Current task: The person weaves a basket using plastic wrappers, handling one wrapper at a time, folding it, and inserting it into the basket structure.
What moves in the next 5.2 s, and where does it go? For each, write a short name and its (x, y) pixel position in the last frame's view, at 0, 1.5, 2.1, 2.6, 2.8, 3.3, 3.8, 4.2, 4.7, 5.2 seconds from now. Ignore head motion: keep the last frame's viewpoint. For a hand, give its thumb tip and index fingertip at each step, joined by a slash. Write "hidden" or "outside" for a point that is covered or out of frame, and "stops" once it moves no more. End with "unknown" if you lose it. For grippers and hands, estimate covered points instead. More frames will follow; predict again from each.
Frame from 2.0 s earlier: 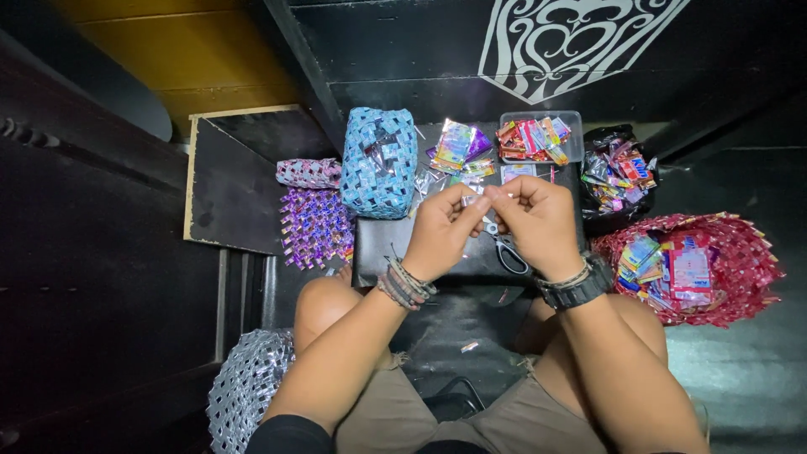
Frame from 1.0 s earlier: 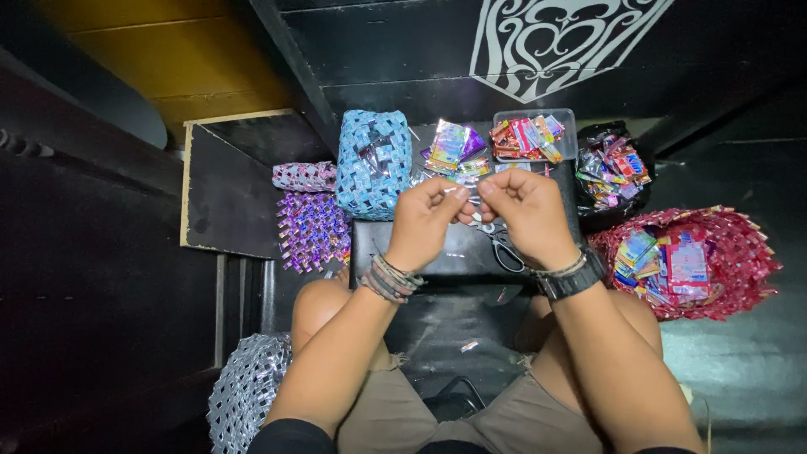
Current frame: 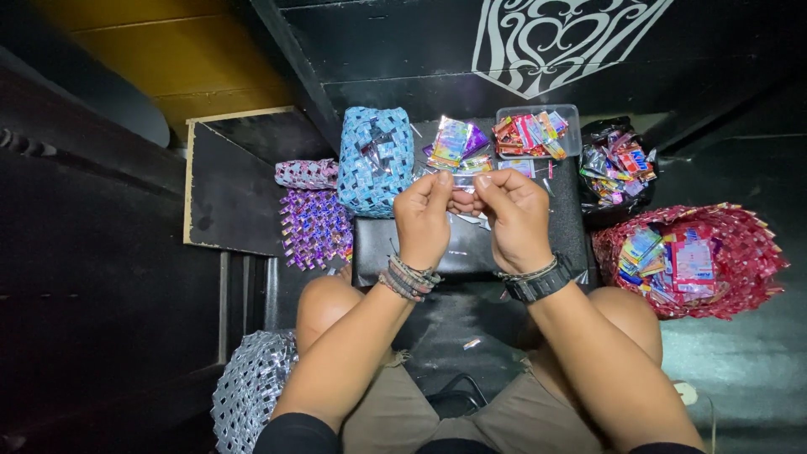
left hand: (446, 173)/(463, 191) (456, 174)/(461, 203) (470, 183)/(468, 196) (459, 174)/(463, 196) (460, 174)/(467, 199) (457, 180)/(463, 198) (468, 189)/(472, 177) (466, 187)/(470, 183) (472, 195)/(475, 195) (472, 196)/(478, 189)
right hand: (482, 177)/(479, 181) (474, 188)/(475, 194) (473, 192)/(476, 194) (485, 179)/(487, 183) (493, 178)/(492, 182) (482, 203)/(478, 179) (493, 181)/(499, 169) (487, 187)/(489, 176) (484, 189)/(484, 182) (485, 184)/(484, 180)

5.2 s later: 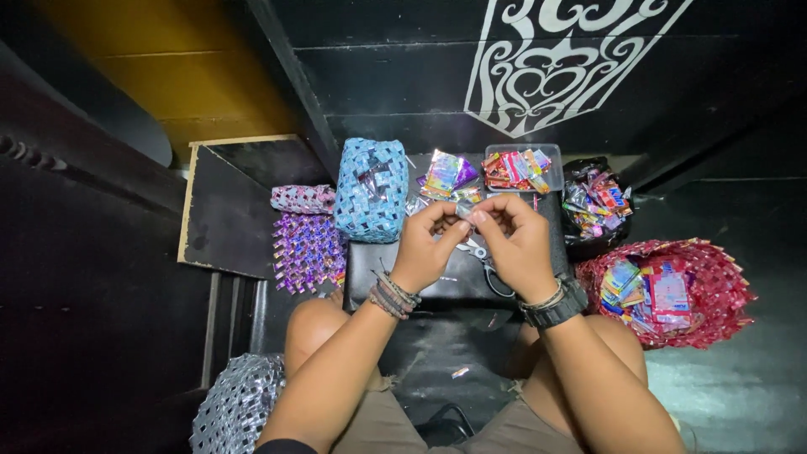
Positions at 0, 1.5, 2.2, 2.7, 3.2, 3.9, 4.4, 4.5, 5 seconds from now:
silver and pink foil wrapper: (465, 211) (461, 209) (460, 223) (463, 225) (480, 232) (491, 244) (488, 261) (487, 262) (470, 290)
left hand: (465, 223)/(470, 216) (454, 215)/(454, 225) (448, 215)/(461, 206) (443, 212)/(456, 205) (460, 218)/(452, 229) (476, 246)/(475, 242) (477, 255)/(478, 260) (475, 257)/(477, 262) (464, 289)/(450, 290)
right hand: (476, 212)/(476, 208) (471, 218)/(472, 208) (467, 234)/(467, 228) (460, 236)/(472, 235) (496, 223)/(510, 220) (505, 241)/(519, 247) (490, 264)/(500, 264) (488, 263)/(496, 265) (477, 284)/(496, 294)

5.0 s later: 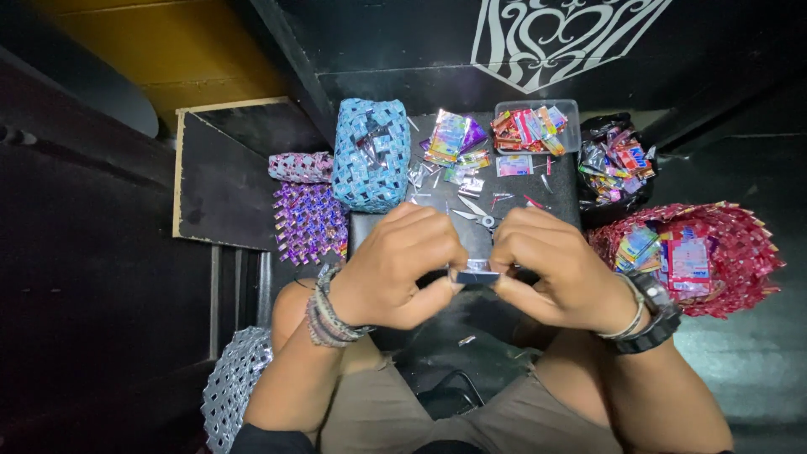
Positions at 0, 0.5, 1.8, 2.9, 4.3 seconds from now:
silver and pink foil wrapper: (477, 274) (473, 258) (474, 199) (475, 207) (489, 183)
left hand: (469, 274)/(453, 274) (466, 259)/(450, 262) (469, 201)/(469, 201) (465, 204)/(464, 199) (479, 205)/(495, 181)
right hand: (484, 267)/(505, 277) (482, 255)/(498, 268) (481, 201)/(482, 196) (484, 204)/(485, 198) (474, 204)/(490, 168)

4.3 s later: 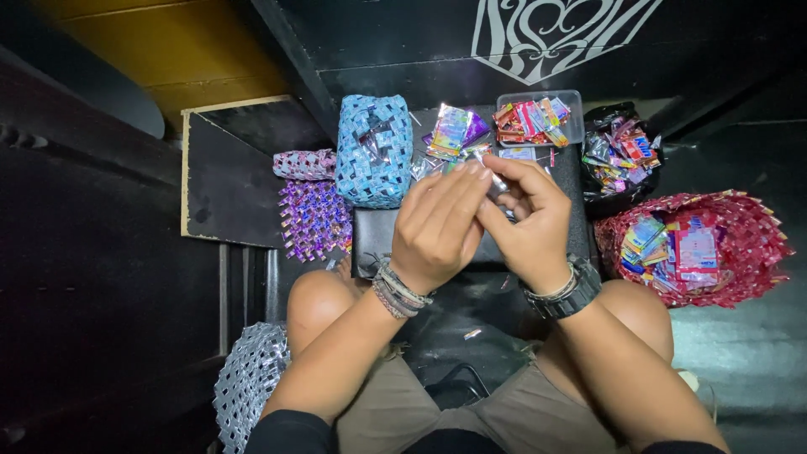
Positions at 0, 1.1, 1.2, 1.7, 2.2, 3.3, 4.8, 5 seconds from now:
silver and pink foil wrapper: (488, 172) (473, 194) (471, 193) (470, 194) (471, 192) (466, 182) (465, 171) (463, 170)
left hand: (478, 194)/(492, 169) (457, 195)/(463, 191) (455, 193)/(464, 192) (457, 195)/(460, 198) (461, 189)/(463, 185) (455, 184)/(453, 185) (452, 169)/(452, 183) (448, 164)/(452, 181)
right hand: (473, 194)/(489, 158) (483, 200)/(486, 191) (483, 200)/(484, 193) (480, 196)/(485, 202) (479, 189)/(488, 180) (471, 186)/(471, 190) (476, 175)/(483, 157) (481, 172)/(486, 155)

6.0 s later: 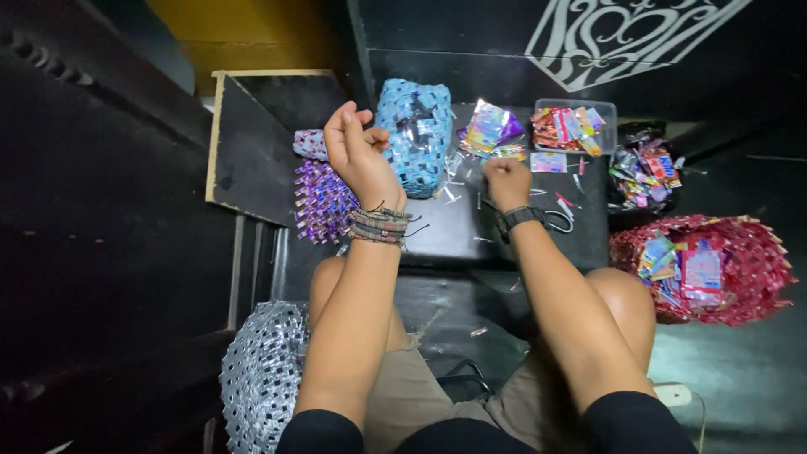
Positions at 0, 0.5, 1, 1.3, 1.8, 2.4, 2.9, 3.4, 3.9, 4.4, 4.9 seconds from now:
silver and green foil wrapper: (501, 170) (501, 170) (501, 170) (487, 173) (495, 154) (534, 159) (524, 158) (521, 158) (519, 155) (522, 158) (516, 162)
left hand: (346, 113)/(354, 107) (332, 117)/(343, 111) (362, 116)/(373, 114) (374, 121)/(386, 124) (489, 134)/(483, 123) (515, 166)/(504, 164) (512, 164)/(493, 156) (515, 165)/(500, 142) (516, 165)/(508, 139) (520, 172)/(500, 173) (517, 166)/(492, 165)
right hand: (485, 168)/(489, 166) (474, 158)/(473, 156) (493, 187)/(493, 177) (489, 178)/(489, 169) (515, 157)/(510, 116) (540, 166)/(543, 140) (533, 168)/(535, 144) (534, 170)/(528, 150) (533, 170)/(526, 152) (537, 164)/(534, 151) (530, 173)/(542, 163)

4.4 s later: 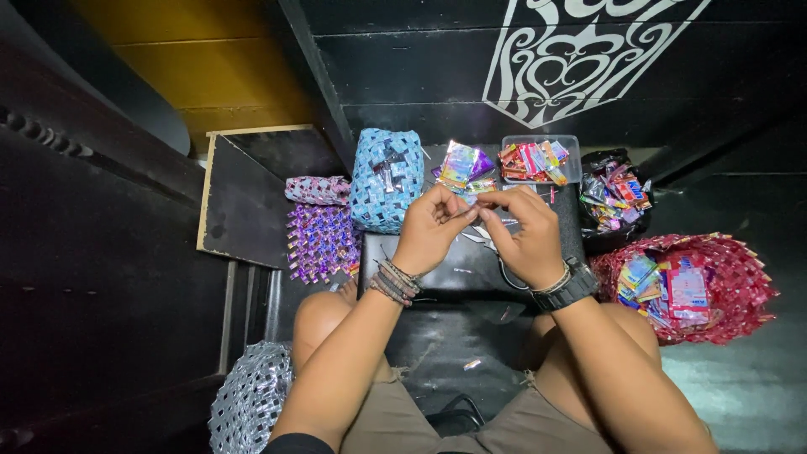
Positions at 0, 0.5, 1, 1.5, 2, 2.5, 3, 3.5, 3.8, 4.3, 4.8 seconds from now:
silver and green foil wrapper: (468, 202) (464, 205) (474, 216) (479, 207) (479, 214) (485, 216) (484, 209) (481, 213) (481, 218) (479, 218) (472, 211)
left hand: (477, 213)/(459, 214) (472, 208)/(448, 207) (468, 205)/(477, 206) (471, 206)/(468, 206) (472, 205)/(467, 204) (471, 210)/(466, 202) (471, 209)/(467, 203) (473, 214)/(472, 210) (465, 213)/(466, 205) (464, 202)/(481, 198) (476, 214)/(474, 210)
right hand: (482, 207)/(478, 196) (483, 214)/(493, 204) (487, 220)/(487, 223) (489, 212)/(501, 195) (486, 210)/(482, 208) (499, 209)/(479, 198) (488, 214)/(476, 204) (495, 212)/(486, 204) (498, 211)/(488, 201) (497, 214)/(488, 206) (487, 212)/(479, 196)

